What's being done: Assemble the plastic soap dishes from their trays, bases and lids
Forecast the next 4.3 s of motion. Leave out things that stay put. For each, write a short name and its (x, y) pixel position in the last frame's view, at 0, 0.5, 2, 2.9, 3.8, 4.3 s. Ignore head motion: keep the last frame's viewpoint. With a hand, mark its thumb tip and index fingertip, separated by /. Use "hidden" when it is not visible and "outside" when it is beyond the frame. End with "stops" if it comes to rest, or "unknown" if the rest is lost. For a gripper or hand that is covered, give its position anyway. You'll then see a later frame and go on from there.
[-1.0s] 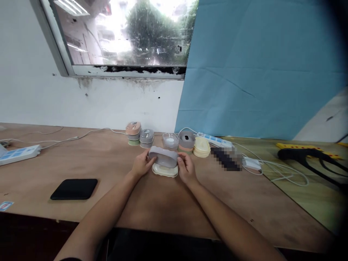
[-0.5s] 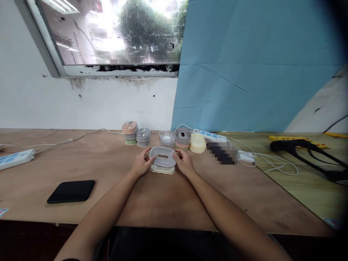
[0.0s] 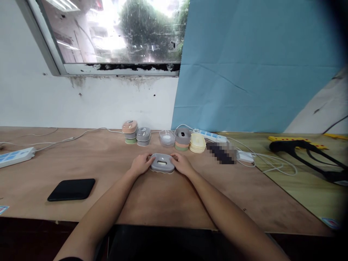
clear soap dish lid: (167, 136) (167, 136) (165, 131) (162, 153) (161, 161) (161, 160)
left hand: (154, 157)/(153, 156) (153, 157)/(152, 160) (153, 158)/(152, 157) (153, 154)/(149, 159) (153, 159)/(147, 167) (154, 159)/(147, 167)
right hand: (170, 158)/(170, 157) (169, 159)/(169, 161) (168, 138)/(168, 137) (171, 153)/(172, 152) (168, 156)/(174, 167) (168, 158)/(174, 166)

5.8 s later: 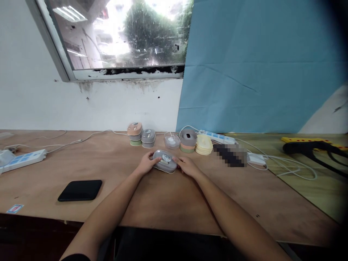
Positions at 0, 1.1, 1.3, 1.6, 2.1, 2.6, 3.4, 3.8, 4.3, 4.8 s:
gray soap dish base: (164, 162) (158, 136) (153, 130) (148, 132) stops
clear soap dish lid: (165, 158) (158, 134) (153, 127) (148, 128) stops
cream soap dish tray: (204, 141) (204, 141) (204, 141) (204, 141) (204, 141) (204, 141) (204, 140) (204, 140) (199, 130) (157, 153)
left hand: (161, 158)/(158, 153) (137, 145)/(149, 147) (137, 145)/(151, 148) (137, 146)/(152, 149) (137, 146)/(152, 149) (136, 146)/(151, 149) (135, 146)/(150, 149) (135, 146)/(150, 149) (145, 147)/(150, 150) (151, 153)/(149, 145)
right hand: (173, 157)/(178, 166) (164, 140)/(166, 135) (158, 130)/(159, 128) (152, 127)/(153, 131) (154, 130)/(159, 129) (185, 149)/(185, 145) (203, 149)/(203, 146) (206, 148)/(205, 146) (202, 147)/(202, 144) (170, 162)/(169, 160)

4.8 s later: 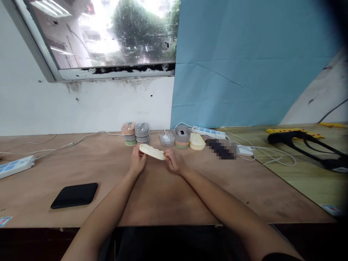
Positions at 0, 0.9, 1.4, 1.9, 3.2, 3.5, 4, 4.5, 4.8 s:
cream soap dish tray: (152, 152) (164, 163) (167, 163) (168, 163) (168, 168) stops
gray soap dish base: (182, 133) (182, 133) (182, 132) (185, 131) (151, 157) (158, 155) (164, 158) (166, 159) (165, 161)
left hand: (147, 152)/(144, 144) (155, 162)/(150, 166) (155, 161)/(153, 163) (155, 161)/(154, 162) (149, 155)/(145, 144) (150, 156)/(149, 147) (155, 156)/(151, 148) (158, 158)/(157, 152) (159, 159)/(158, 156)
right hand: (166, 159)/(164, 158) (181, 146)/(179, 142) (188, 140)/(187, 134) (192, 139)/(191, 138) (167, 168)/(164, 165) (173, 157)/(168, 157) (174, 152)/(173, 148) (173, 150)/(173, 151) (173, 154)/(171, 151)

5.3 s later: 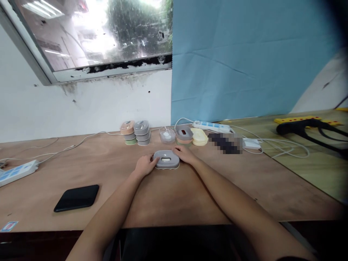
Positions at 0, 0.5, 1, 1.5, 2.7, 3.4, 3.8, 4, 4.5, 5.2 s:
left hand: (159, 157)/(158, 157) (163, 169)/(156, 149) (162, 166)/(156, 150) (163, 172)/(157, 152) (161, 167)/(156, 150) stops
right hand: (172, 150)/(172, 153) (172, 150)/(171, 150) (174, 146)/(173, 151) (184, 142)/(187, 133) (171, 150)/(170, 144) (165, 157)/(164, 149) (165, 158)/(164, 149) (165, 159)/(164, 149) (165, 168)/(163, 149) (164, 165)/(163, 147)

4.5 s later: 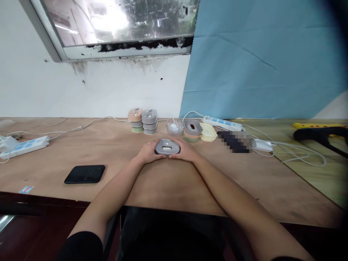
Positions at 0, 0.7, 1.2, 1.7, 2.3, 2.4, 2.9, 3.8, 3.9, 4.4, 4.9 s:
right hand: (170, 157)/(170, 139) (169, 155)/(170, 138) (169, 153)/(170, 137) (169, 151)/(171, 136) (169, 151)/(171, 136) (169, 151)/(171, 135) (170, 151)/(171, 136) (171, 156)/(170, 139) (170, 154)/(170, 139) (175, 133)/(173, 128) (177, 132)/(177, 129)

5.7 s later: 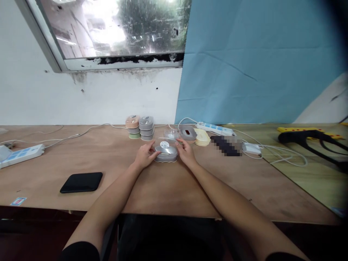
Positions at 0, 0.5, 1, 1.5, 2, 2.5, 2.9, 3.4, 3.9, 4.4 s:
gray soap dish base: (166, 155) (165, 155) (158, 155) (156, 152) (136, 145) (125, 143) stops
clear soap dish lid: (165, 146) (165, 150) (158, 151) (155, 149) (135, 142) (124, 139) stops
cream soap dish tray: (202, 136) (202, 136) (202, 136) (202, 136) (202, 136) (202, 136) (202, 135) (201, 135) (202, 134) (204, 122)
left hand: (159, 152)/(156, 141) (159, 153)/(155, 147) (148, 146)/(148, 140) (161, 154)/(158, 146) (142, 146)/(139, 141) (133, 146)/(132, 139) (135, 144)/(131, 139) (135, 143)/(131, 139) (134, 143)/(131, 139) (136, 142)/(132, 136)
right hand: (176, 142)/(176, 140) (173, 146)/(172, 146) (170, 151)/(170, 154) (169, 152)/(168, 152) (170, 151)/(169, 152) (185, 140)/(184, 138) (208, 136)/(208, 134) (203, 139)/(203, 137) (201, 140)/(200, 139) (200, 136)/(204, 135)

